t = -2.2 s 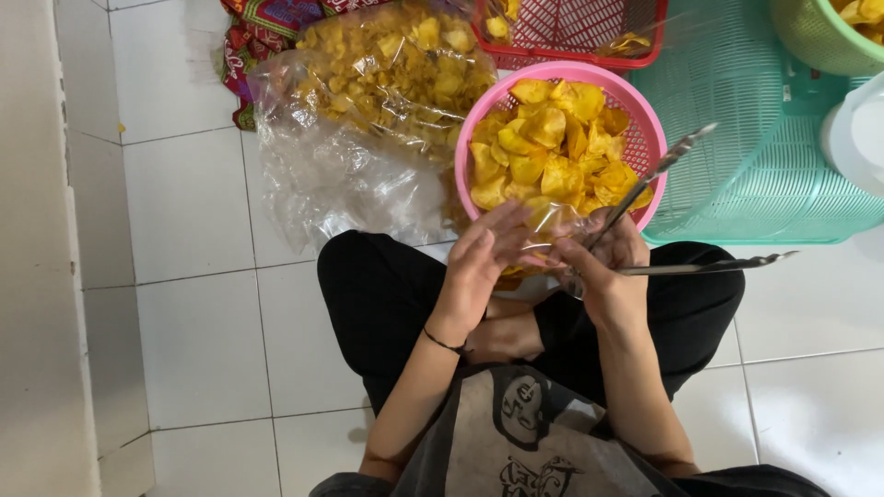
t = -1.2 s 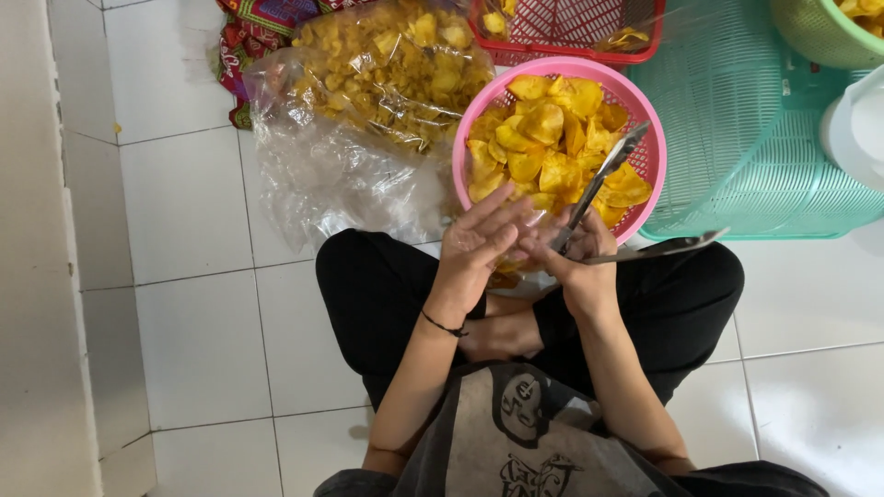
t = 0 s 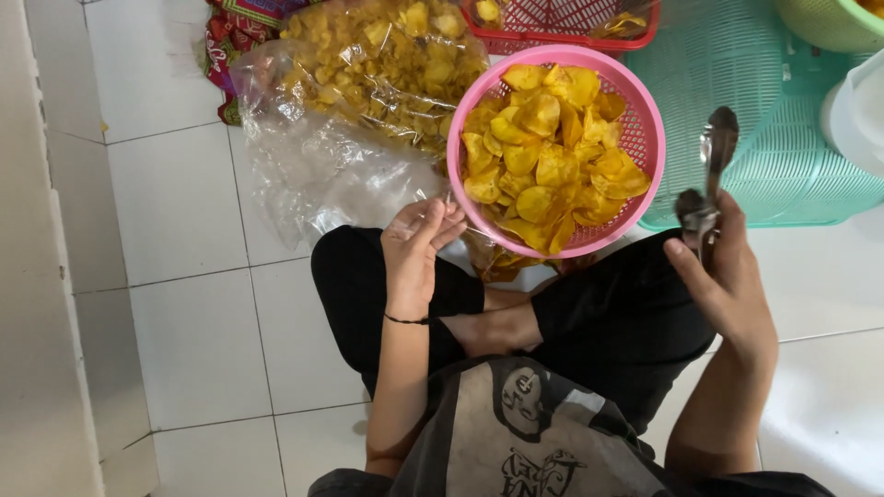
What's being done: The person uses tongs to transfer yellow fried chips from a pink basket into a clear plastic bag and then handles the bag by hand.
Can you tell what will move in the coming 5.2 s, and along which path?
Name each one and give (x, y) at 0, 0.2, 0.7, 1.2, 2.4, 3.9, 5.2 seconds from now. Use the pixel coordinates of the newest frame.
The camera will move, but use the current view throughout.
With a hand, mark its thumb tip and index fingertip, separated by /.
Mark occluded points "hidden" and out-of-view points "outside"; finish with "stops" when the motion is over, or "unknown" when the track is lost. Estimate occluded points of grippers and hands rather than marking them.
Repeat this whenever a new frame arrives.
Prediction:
metal tongs: (707, 200) (698, 224) (678, 212) (629, 196) (648, 228) (558, 230) (553, 243)
small clear plastic bag: (449, 221) (430, 222) (417, 217) (416, 218) (475, 205) (509, 218) (511, 223)
round yellow chip: (536, 204) (536, 204) (536, 204) (536, 204) (540, 225) (485, 199) (481, 217)
left hand: (433, 207)/(441, 203) (428, 209)/(430, 209) (415, 211)/(418, 210) (418, 213)/(421, 211) (482, 207)/(475, 197) (467, 192)/(472, 148) (476, 191)/(449, 143)
right hand: (676, 247)/(707, 192) (663, 269)/(717, 206) (672, 221)/(702, 197) (642, 202)/(628, 173) (669, 239)/(668, 209) (578, 240)/(586, 221) (572, 249)/(580, 235)

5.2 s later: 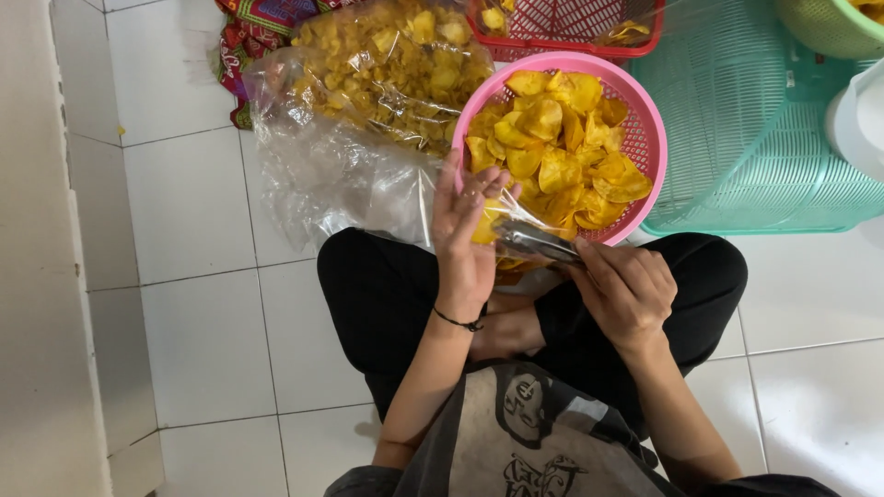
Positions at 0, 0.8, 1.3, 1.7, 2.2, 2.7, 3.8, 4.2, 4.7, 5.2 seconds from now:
metal tongs: (555, 248) (563, 245) (557, 234) (563, 233) (568, 230) (574, 241) (647, 234) (620, 246) (618, 254) (616, 269)
small clear plastic bag: (514, 228) (517, 227) (520, 223) (522, 222) (510, 218) (516, 227) (540, 218) (535, 246) (511, 247) (511, 252)
round yellow chip: (485, 222) (488, 211) (471, 201) (470, 202) (456, 195) (460, 204) (486, 188) (465, 231) (444, 224) (450, 225)
left hand: (480, 196)/(454, 150) (474, 203)/(453, 149) (488, 198)/(474, 162) (473, 192)/(490, 176) (465, 197)/(473, 168) (452, 211)/(468, 172) (405, 250)/(468, 202) (446, 225)/(460, 184) (395, 229)/(430, 183) (438, 220)/(442, 187)
right hand: (574, 254)/(582, 240) (582, 249)/(593, 249) (576, 242)/(588, 234) (588, 235)/(594, 234) (590, 238)/(604, 227) (598, 255)/(618, 237) (673, 254)/(679, 220) (644, 261)/(659, 233) (624, 279)/(640, 236) (617, 300)/(641, 247)

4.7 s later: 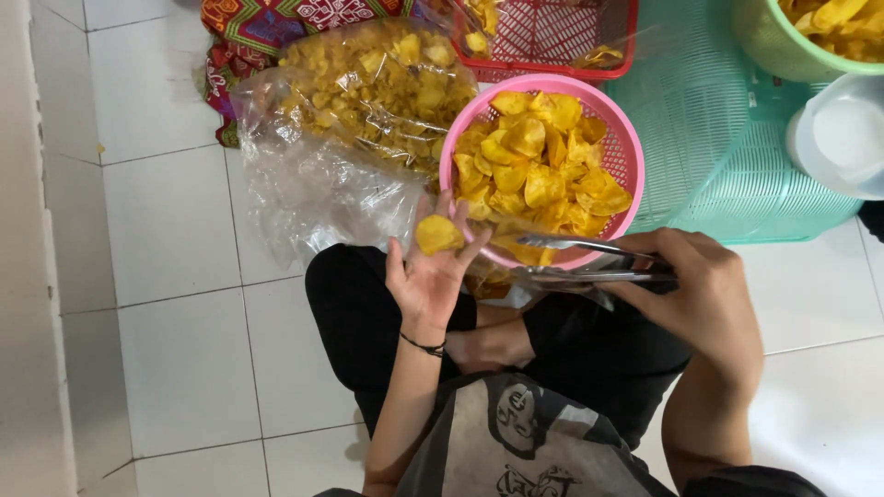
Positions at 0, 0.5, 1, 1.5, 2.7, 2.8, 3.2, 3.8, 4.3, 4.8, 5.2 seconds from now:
metal tongs: (608, 262) (605, 277) (614, 262) (646, 225) (644, 195) (647, 197) (678, 223) (668, 296) (622, 285) (615, 278) (566, 267)
small clear plastic bag: (504, 257) (504, 262) (489, 252) (460, 253) (448, 254) (448, 254) (452, 244) (468, 256) (481, 260) (484, 260) (491, 247)
round yellow chip: (438, 235) (444, 236) (428, 232) (398, 235) (385, 250) (386, 250) (394, 243) (404, 226) (415, 216) stops
large yellow chip: hidden hidden hidden (601, 193) (601, 193) (604, 187) (596, 172) (550, 278) (512, 268) (514, 260) (477, 241)
left hand: (391, 238)/(425, 194) (433, 230)/(436, 199) (395, 219)/(400, 189) (361, 231)/(377, 200) (352, 250)/(364, 240) (352, 249)/(366, 240) (362, 239)/(375, 234) (370, 220)/(386, 208) (384, 211)/(396, 195) (384, 208)/(397, 197) (397, 205)/(396, 185)
right hand: (614, 286)/(627, 245) (607, 307)/(629, 256) (628, 295)/(647, 244) (642, 249)/(676, 207) (640, 203)/(668, 189) (643, 209)/(672, 191) (669, 244)/(690, 211) (697, 314)/(709, 271) (655, 292)/(657, 263) (660, 280)/(658, 257) (606, 252)/(603, 248)

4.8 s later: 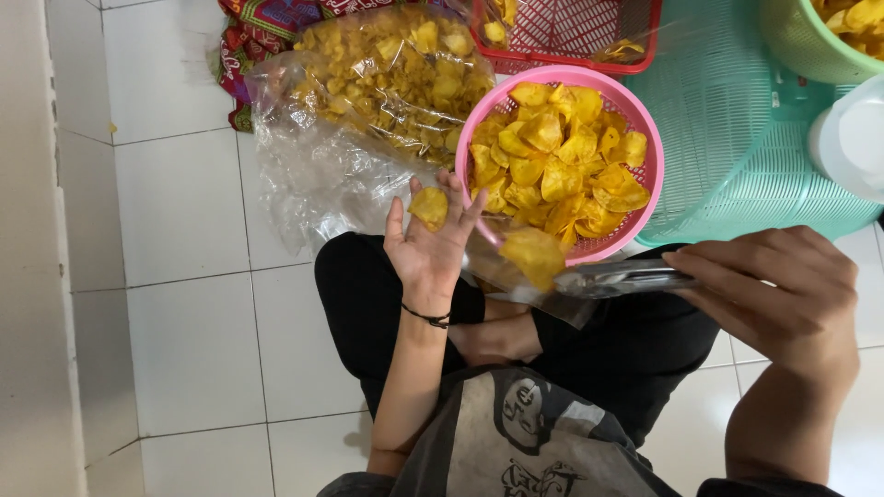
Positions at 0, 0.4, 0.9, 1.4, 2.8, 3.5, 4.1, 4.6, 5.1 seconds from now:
metal tongs: (635, 277) (585, 265) (563, 250) (563, 238) (574, 254) (689, 219) (691, 177) (706, 151) (685, 236)
small clear plastic bag: (497, 255) (507, 242) (508, 238) (509, 237) (516, 248) (474, 250) (476, 228) (477, 227) (494, 228)
round yellow chip: (430, 207) (429, 202) (438, 199) (443, 202) (451, 213) (422, 238) (420, 229) (421, 225) (426, 216)
large yellow chip: (533, 257) (495, 236) (470, 222) (472, 221) (471, 225) (425, 239) (423, 231) (424, 226) (429, 218)
small yellow chip: (609, 141) (609, 141) (609, 141) (609, 141) (609, 141) (609, 141) (609, 141) (631, 137) (598, 227)
left hand: (397, 199)/(411, 188) (411, 197)/(411, 176) (425, 197)/(427, 169) (428, 199)/(425, 174) (429, 204)/(423, 183) (393, 232)/(406, 221) (394, 220)/(402, 211) (398, 219)/(394, 208) (401, 211)/(398, 193)
right hand: (682, 281)/(682, 258) (627, 251)/(625, 247) (606, 249)/(599, 237) (596, 247)/(597, 225) (605, 275)/(612, 231) (705, 235)/(723, 206) (690, 202)/(719, 168) (706, 142)/(716, 132) (703, 244)/(736, 222)

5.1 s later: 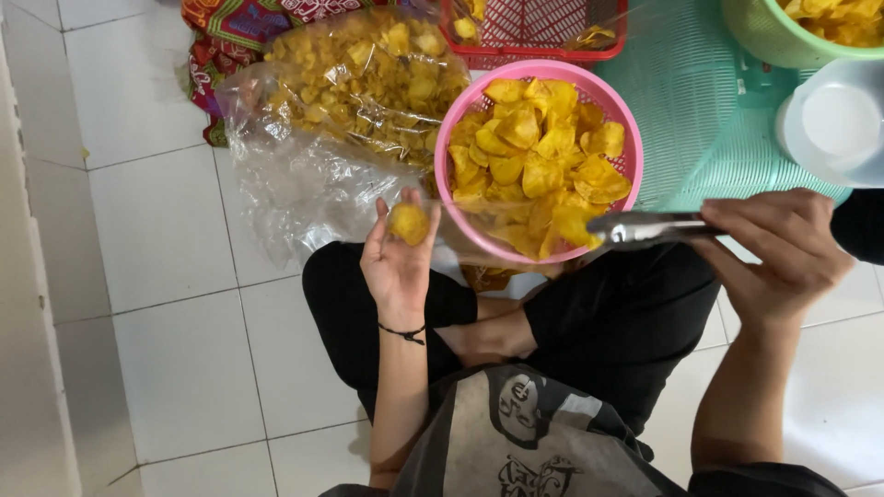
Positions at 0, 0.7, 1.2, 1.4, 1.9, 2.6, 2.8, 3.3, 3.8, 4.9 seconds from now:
metal tongs: (663, 228) (645, 248) (588, 236) (576, 233) (573, 236) (704, 219) (697, 221) (695, 204) (697, 176) (658, 255)
small clear plastic bag: (477, 231) (480, 238) (517, 248) (520, 244) (517, 238) (483, 247) (503, 242) (491, 259) (455, 254) (464, 244)
round yellow chip: (407, 224) (407, 223) (438, 222) (442, 223) (442, 225) (421, 238) (442, 233) (428, 235) (395, 240) (396, 219)
large yellow chip: (410, 225) (411, 226) (444, 226) (447, 226) (446, 228) (424, 241) (445, 236) (431, 237) (398, 242) (400, 222)
small yellow chip: (576, 225) (552, 254) (502, 236) (491, 232) (479, 235) (452, 243) (460, 250) (442, 254) (409, 256) (421, 238)
curled yellow chip: (606, 139) (606, 139) (606, 139) (606, 139) (606, 139) (606, 139) (606, 139) (606, 139) (606, 139) (558, 265)
left hand: (382, 221)/(378, 202) (382, 222)/(374, 200) (416, 220)/(404, 195) (419, 219)/(409, 196) (418, 222)/(411, 195) (397, 235)/(398, 217) (418, 232)/(420, 211) (401, 232)/(405, 214) (364, 242)/(372, 221) (369, 214)/(369, 195)
right hand: (681, 234)/(710, 211) (689, 256)/(692, 228) (615, 230)/(613, 215) (597, 230)/(600, 217) (606, 235)/(593, 220) (724, 243)/(754, 209) (718, 242)/(748, 211) (708, 226)/(731, 188) (702, 200)/(722, 161) (696, 273)/(696, 233)

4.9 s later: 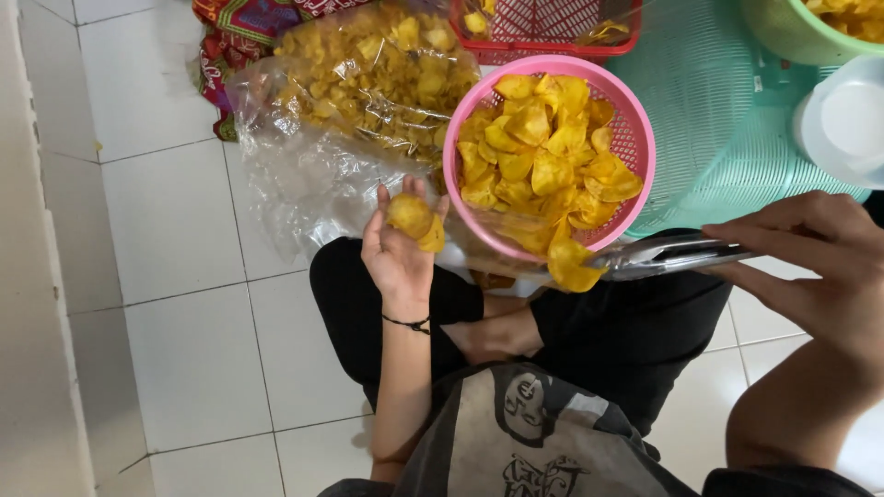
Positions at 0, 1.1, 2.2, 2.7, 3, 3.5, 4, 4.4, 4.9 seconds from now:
metal tongs: (677, 254) (595, 233) (682, 169) (676, 182) (672, 175) (682, 175) (715, 191) (683, 245) (668, 240)
small clear plastic bag: (477, 242) (518, 243) (491, 228) (459, 226) (461, 230) (461, 233) (483, 226) (487, 227) (493, 232)
round yellow chip: (407, 215) (442, 215) (436, 226) (414, 232) (415, 234) (418, 236) (419, 225) stops
large yellow chip: (412, 218) (447, 219) (439, 228) (417, 233) (418, 235) (421, 237) (423, 226) stops
small yellow chip: (432, 235) (473, 236) (449, 235) (424, 239) (426, 242) (427, 243) (438, 230) stops
curled yellow chip: (572, 264) (503, 233) (447, 229) (421, 234) (422, 236) (425, 238) (445, 225) (448, 222) (455, 224)
yellow chip: hidden (615, 175) (615, 175) (615, 175) (615, 175) (617, 175) (611, 166) (583, 242) (572, 230)
left hand: (381, 210)/(381, 191) (417, 211)/(415, 190) (398, 224)/(409, 203) (378, 233)/(387, 216) (378, 233)/(388, 216) (380, 234)/(390, 217) (388, 224)/(395, 209) (390, 219)/(398, 202) (394, 219)/(403, 199)
right hand: (717, 274)/(717, 232) (621, 240)/(619, 208) (693, 190)/(718, 151) (690, 201)/(697, 162) (678, 193)/(686, 160) (687, 192)/(707, 160) (714, 210)/(758, 173) (704, 260)/(732, 225) (710, 246)/(719, 226)

